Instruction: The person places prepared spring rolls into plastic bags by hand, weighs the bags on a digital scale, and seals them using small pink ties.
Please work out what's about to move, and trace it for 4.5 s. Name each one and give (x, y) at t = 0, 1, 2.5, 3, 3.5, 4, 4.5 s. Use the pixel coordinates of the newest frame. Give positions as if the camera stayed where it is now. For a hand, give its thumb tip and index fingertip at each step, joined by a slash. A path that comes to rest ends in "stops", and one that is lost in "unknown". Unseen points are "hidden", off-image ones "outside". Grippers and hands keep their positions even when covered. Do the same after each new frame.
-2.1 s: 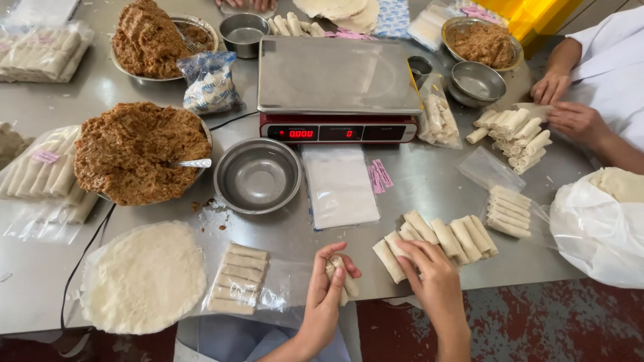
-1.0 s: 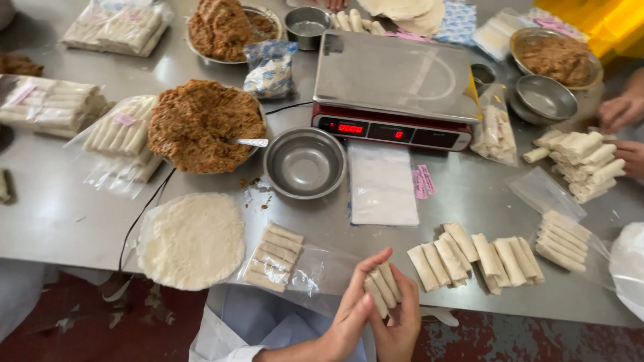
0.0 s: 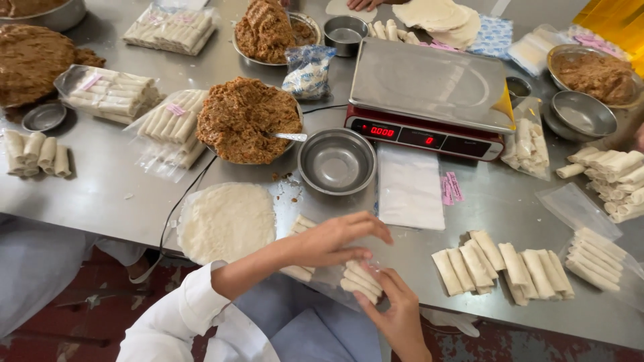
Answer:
bunch of spring rolls: (362, 281) (341, 255) (347, 250) stops
left hand: (372, 255)/(389, 245) (355, 235)/(368, 229) (401, 339)/(418, 303) (408, 286)/(409, 290) (421, 297)/(427, 290) (417, 284)/(420, 281) (410, 282)/(413, 276)
right hand: (358, 291)/(362, 264) (350, 277)/(365, 263) (469, 270)/(470, 263) (461, 290)/(469, 284) (475, 274)/(483, 267) (452, 289)/(449, 278) (471, 274)/(479, 263)

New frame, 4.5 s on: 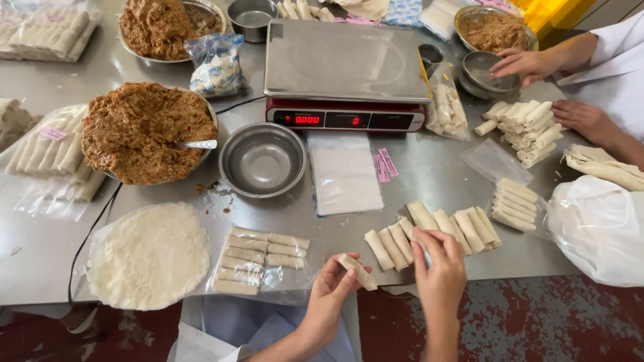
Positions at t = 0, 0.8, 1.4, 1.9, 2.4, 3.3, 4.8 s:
bunch of spring rolls: (357, 271) (361, 272) (366, 273) (362, 275) (324, 281) (334, 275) (322, 279)
left hand: (354, 268)/(358, 261) (355, 272)/(356, 250) (359, 277)/(360, 253) (354, 278)/(356, 252) (318, 265)/(325, 251) (336, 264)/(343, 241) (321, 273)/(327, 241)
right hand: (413, 245)/(417, 233) (374, 278)/(371, 259) (384, 277)/(381, 264) (360, 290)/(370, 267) (412, 228)/(420, 216) (376, 261)/(377, 244) (338, 278)/(335, 262)

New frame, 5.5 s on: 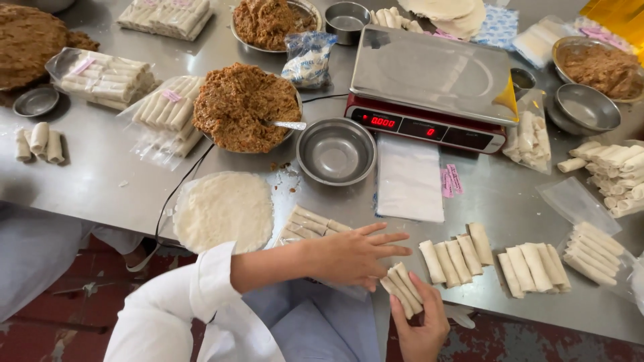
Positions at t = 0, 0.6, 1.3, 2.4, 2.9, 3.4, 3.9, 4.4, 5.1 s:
clear plastic bag of spring rolls: (317, 239) (321, 243) (317, 248) (318, 252) (320, 253) (318, 245) (316, 245) (324, 243) (397, 71)
bunch of spring rolls: (402, 290) hidden hidden (333, 275) (331, 270) (329, 264) (327, 265) hidden hidden
left hand: (374, 286)/(376, 276) (363, 294)/(357, 288) (370, 295)/(403, 288) (372, 275)/(380, 265) (313, 233)/(315, 223) (307, 280)/(298, 223) (303, 273)/(294, 223) (289, 260)/(284, 219) (299, 274)/(307, 252)
right hand: (395, 293)/(411, 275) (359, 286)/(361, 272) (359, 288)/(369, 288) (356, 294)/(356, 298) (374, 284)/(382, 260) (344, 286)/(367, 249) (351, 286)/(361, 249) (359, 228)/(349, 229) (438, 94)/(432, 75)

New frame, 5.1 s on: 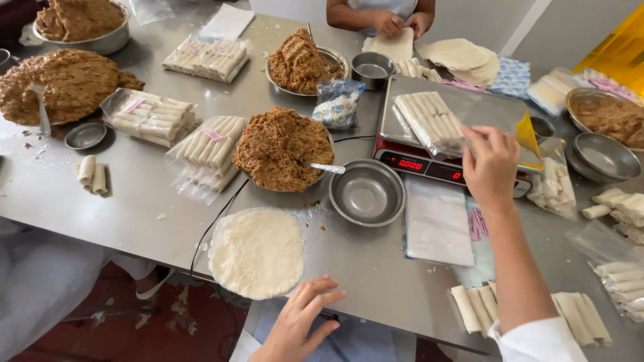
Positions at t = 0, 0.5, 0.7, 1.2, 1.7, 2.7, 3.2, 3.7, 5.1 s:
clear plastic bag of spring rolls: (431, 123) (432, 124) (432, 124) (430, 123) (458, 201) (380, 284) (378, 283) (376, 285) (372, 283)
left hand: (338, 319)/(344, 296) (351, 335)/(359, 321) (353, 337)/(360, 323) (352, 335)/(359, 321) (331, 314)/(338, 302) (377, 297)/(375, 258) (360, 288)/(359, 251) (349, 284)/(351, 251) (378, 322)/(387, 297)
right hand: (469, 146)/(464, 128) (509, 160)/(496, 153) (505, 160)/(492, 153) (454, 156)/(454, 134) (499, 160)/(492, 159) (420, 324)/(425, 294) (416, 333)/(406, 306) (420, 336)/(405, 315) (409, 310)/(415, 288)

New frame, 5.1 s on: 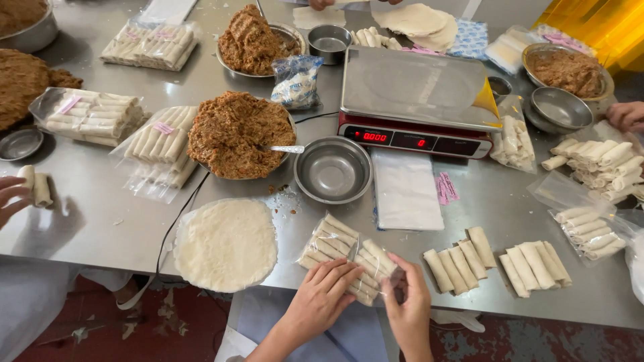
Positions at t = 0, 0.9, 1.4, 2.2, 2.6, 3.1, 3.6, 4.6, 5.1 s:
small bunch of spring rolls: (376, 260) (410, 289) (463, 263) stops
left hand: (356, 294)/(362, 269) (355, 297)/(361, 267) (312, 259)/(318, 240) (320, 246)/(322, 226) (320, 245)/(322, 225) (314, 240)/(322, 225) stops
right hand: (384, 278)/(389, 256) (404, 301)/(420, 278) (414, 290)/(412, 287) (362, 264)/(358, 240) (355, 272)/(343, 257) (355, 281)/(342, 256) (369, 278)/(348, 259) (362, 272)/(341, 261) (375, 277)/(355, 255)

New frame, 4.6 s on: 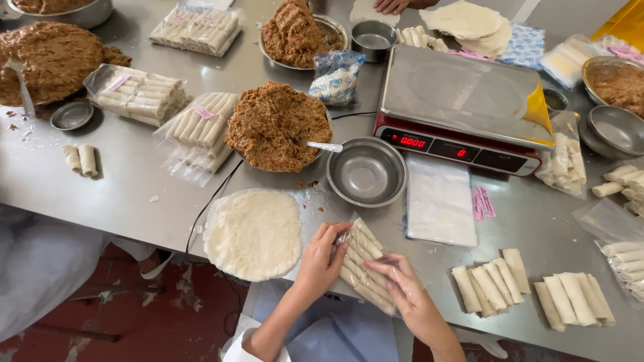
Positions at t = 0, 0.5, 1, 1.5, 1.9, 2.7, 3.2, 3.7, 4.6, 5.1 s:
clear plastic bag of spring rolls: (366, 265) (368, 266) (374, 267) (375, 269) (379, 270) (369, 264) (369, 262) (380, 265) (390, 269) (390, 269)
pair of spring rolls: hidden hidden (404, 276) (418, 288) (534, 295) (521, 268) stops
single spring roll: hidden hidden hidden hidden hidden (390, 284) (426, 308) (609, 292) (622, 275) (549, 262)
left hand: (345, 242)/(350, 225) (344, 242)/(351, 227) (357, 248)/(360, 226) (359, 250)/(362, 227) (358, 252)/(362, 229) (370, 312)/(382, 292) (367, 302)/(380, 287) (355, 300)/(362, 285) (439, 359)/(452, 360) (439, 361)/outside
right hand: (388, 278)/(367, 264) (402, 285)/(382, 260) (410, 303)/(426, 290) (412, 298)/(427, 283) (527, 303)/(551, 301) (401, 294)/(397, 277) (440, 316)/(436, 305) (610, 306)/(614, 301) (627, 291)/(638, 292) (576, 304)/(596, 294)

